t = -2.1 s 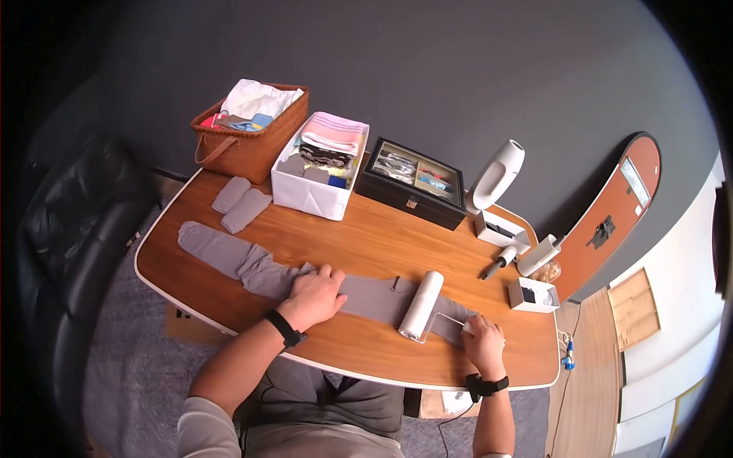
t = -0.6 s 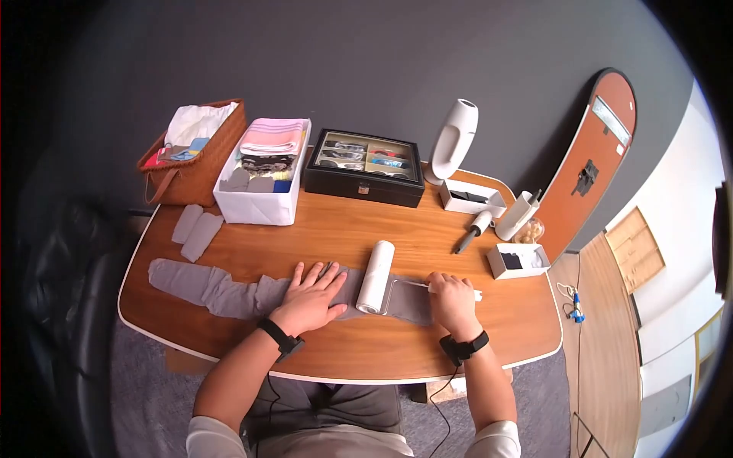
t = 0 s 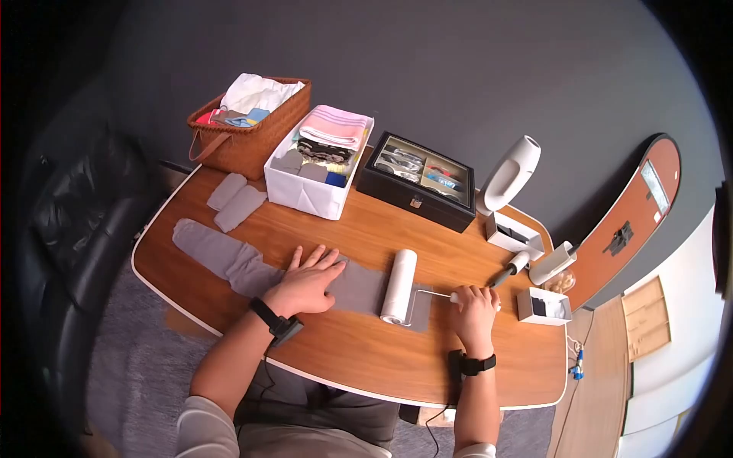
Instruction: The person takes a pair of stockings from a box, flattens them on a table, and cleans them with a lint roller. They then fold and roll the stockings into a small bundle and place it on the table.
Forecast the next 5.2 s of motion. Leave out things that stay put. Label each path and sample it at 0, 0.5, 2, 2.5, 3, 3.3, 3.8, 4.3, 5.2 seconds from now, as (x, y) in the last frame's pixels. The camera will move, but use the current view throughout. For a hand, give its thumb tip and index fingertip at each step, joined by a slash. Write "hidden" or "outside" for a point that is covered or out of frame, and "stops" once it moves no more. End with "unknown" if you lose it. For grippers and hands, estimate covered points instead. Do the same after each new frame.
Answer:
long grey stockings: (292, 283) (311, 279) hidden hidden hidden (303, 280) (310, 280) (318, 281) (323, 288)
left hand: (329, 294)/(341, 263) (361, 306)/(367, 275) unknown
right hand: (461, 302)/(458, 294) (473, 311)/(467, 299) (480, 313)/(475, 302) (483, 312)/(478, 302) (478, 314)/(473, 302) (478, 312)/(474, 300) (480, 313)/(475, 303) (467, 313)/(468, 301) (477, 316)/(476, 306)

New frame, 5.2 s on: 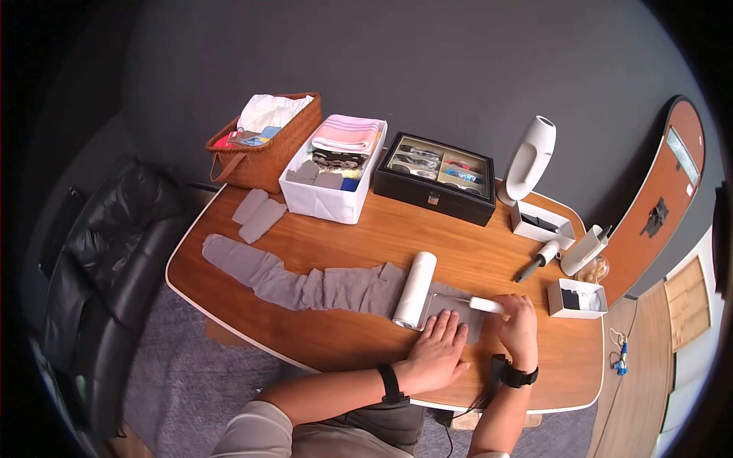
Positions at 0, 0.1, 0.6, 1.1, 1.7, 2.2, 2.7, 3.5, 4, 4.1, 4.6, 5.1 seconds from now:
white lint roller with wire handle: (415, 290) (409, 288) (425, 295) (418, 292) (445, 299) (425, 304) (419, 299) (447, 303) (455, 262) (459, 253) (475, 250) (339, 274)
long grey stockings: (338, 290) (339, 290) (343, 293) (346, 294) (367, 299) (364, 300) (363, 297) (326, 293) (344, 292) (357, 296) (391, 299) (379, 303)
left hand: (464, 362)/(462, 325) (468, 365)/(468, 327) (470, 370)/(475, 333) (475, 371)/(483, 335) (480, 374)/(491, 340) (497, 374)/(507, 342) (481, 374)/(486, 339) (257, 263)/(255, 256) (378, 320)/(370, 291) (399, 325)/(389, 295) (415, 344)/(422, 313) (282, 247)/(290, 245)
right hand: (498, 313)/(497, 303) (493, 313)/(491, 301) (506, 313)/(503, 302) (503, 311)/(502, 302) (527, 316)/(528, 309) (512, 316)/(510, 307) (506, 314)/(503, 304) (512, 319)/(511, 312) (505, 304)/(514, 300) (504, 299)/(514, 297) (509, 300)/(516, 300) (413, 297)/(419, 286)

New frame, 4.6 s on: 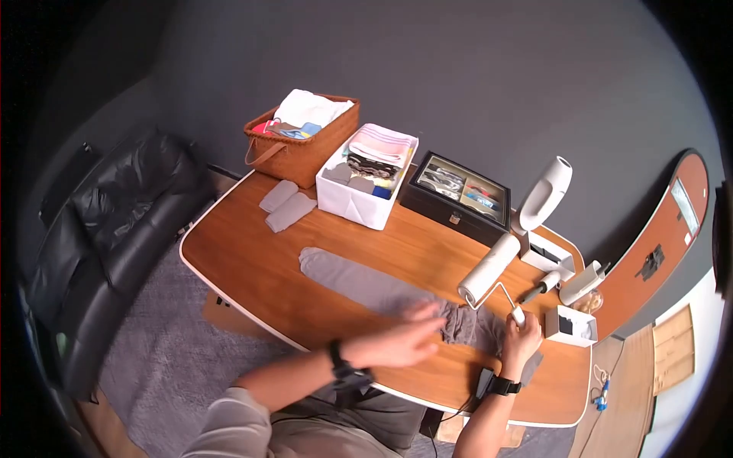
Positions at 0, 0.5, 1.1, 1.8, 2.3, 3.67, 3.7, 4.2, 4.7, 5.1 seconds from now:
white lint roller with wire handle: (489, 269) (365, 274) (328, 264) (345, 270) (353, 271) (368, 279) (367, 279) (365, 278) (364, 279) (355, 273)
long grey stockings: (415, 302) (402, 304) (378, 292) (404, 303) (409, 307) (397, 292) (397, 292) (397, 292) (396, 296) (393, 290)
left hand: (431, 346)/(440, 319) (317, 240)/(320, 240) (328, 253)/(326, 247) (336, 268)/(326, 252) (344, 273)/(336, 257) (330, 276)/(322, 260) (329, 275)/(320, 261) (340, 281)/(330, 258) (322, 272)/(315, 256) (322, 272)/(321, 257)
right hand: (514, 317)/(520, 318) (432, 304)/(439, 293) (393, 290)/(399, 280) (423, 303)/(421, 288) (428, 308)/(429, 297) (443, 307)/(445, 295) (443, 307)/(445, 295) (441, 308)/(443, 295) (441, 311)/(443, 299) (429, 308)/(433, 298)

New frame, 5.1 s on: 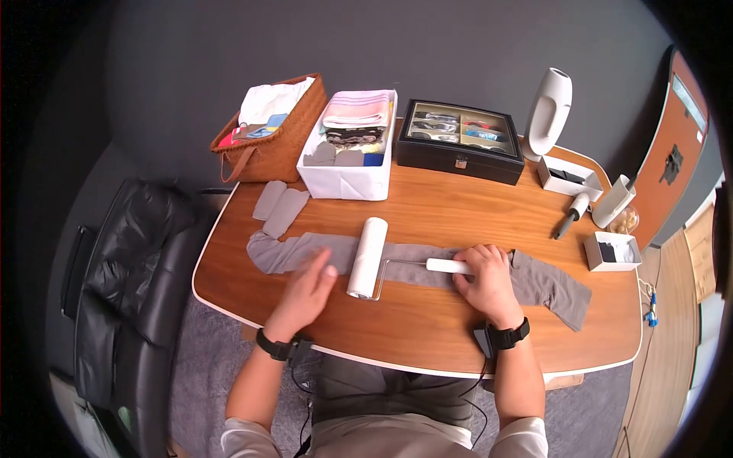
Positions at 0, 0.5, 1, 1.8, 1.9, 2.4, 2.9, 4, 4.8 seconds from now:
white lint roller with wire handle: (368, 259) (376, 260) (387, 261) (409, 263) (414, 264) (405, 262) (409, 263) (445, 267) (451, 269)
long grey stockings: (413, 266) (413, 263) (414, 264) (397, 261) (399, 261) (428, 266) (428, 266) (412, 262) (413, 264)
left hand: (331, 271)/(326, 252) (337, 277)/(329, 261) (361, 274)/(348, 250) (376, 277)/(370, 260) (376, 279)/(370, 263) (377, 278)/(369, 264) (375, 282)/(368, 265) (395, 290)/(385, 267) (370, 288)/(362, 268)
right hand: (459, 274)/(460, 262) (469, 275)/(468, 262) (477, 271)/(477, 258) (501, 277)/(500, 264) (505, 277)/(504, 264) (494, 283)/(495, 270) (499, 286)/(501, 273) (529, 278)/(530, 264) (533, 281)/(534, 268)

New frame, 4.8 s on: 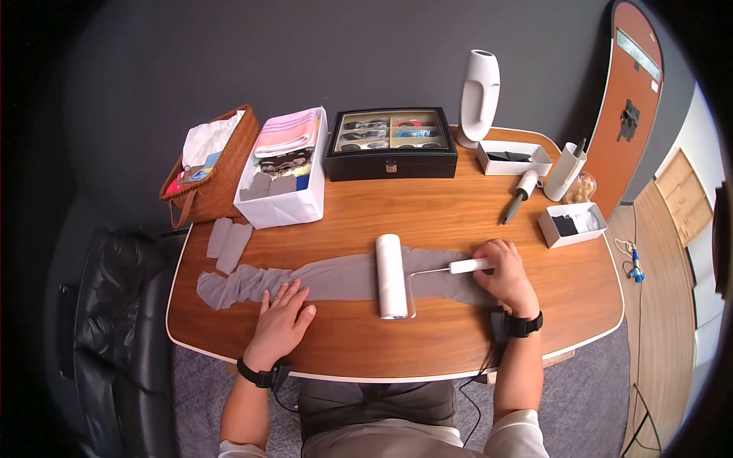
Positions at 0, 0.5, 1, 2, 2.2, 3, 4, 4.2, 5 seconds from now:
white lint roller with wire handle: (392, 276) (389, 275) (403, 265) (453, 268) (437, 264) (450, 269) (487, 282) (461, 273) (474, 278)
long grey stockings: (352, 278) (351, 277) (338, 275) stops
left hand: (312, 309)/(305, 291) (338, 302)/(325, 275) (396, 294)/(383, 266) (399, 299)/(389, 277) stops
right hand: (481, 273)/(479, 260) (480, 277)/(482, 262) (491, 274)/(492, 261) (534, 286)/(535, 275) (518, 289)/(521, 278) (529, 296)/(531, 285) (556, 310)/(558, 301) (538, 304)/(540, 293) (548, 308)/(552, 299)

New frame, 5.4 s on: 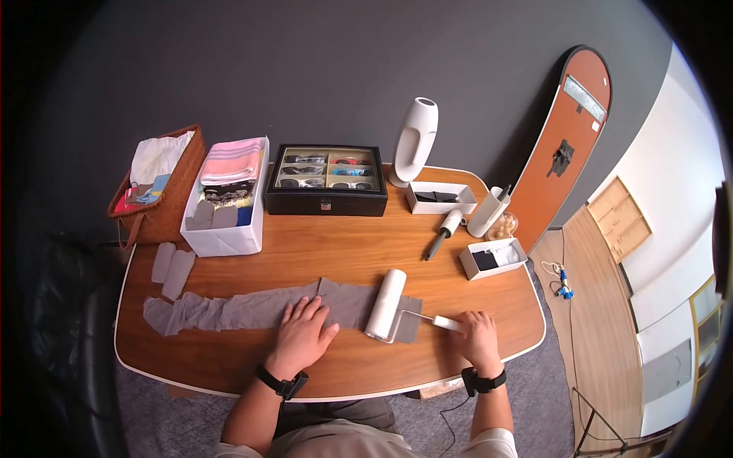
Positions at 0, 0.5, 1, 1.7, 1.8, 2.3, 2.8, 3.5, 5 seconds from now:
white lint roller with wire handle: (386, 305) (396, 308) (405, 311) (501, 254) (507, 255) (497, 259) stops
long grey stockings: (277, 308) (277, 308) (277, 306) (277, 308) (276, 307) (276, 309) (263, 311) (277, 312) (323, 324)
left hand: (335, 328)/(324, 309) (335, 328)/(324, 308) (335, 329)/(325, 309) (335, 330)/(325, 309) (335, 330)/(325, 308) (344, 333)/(331, 308) (334, 334)/(324, 307) (190, 330)/(177, 319) (140, 320)/(139, 312)
right hand: (457, 331)/(460, 322) (466, 332)/(469, 324) (473, 333)/(475, 325) (526, 312)/(535, 313) (531, 311)/(539, 312) (523, 312)/(527, 313) (510, 307)/(521, 300) (424, 315)/(429, 303) (376, 270)/(378, 270)

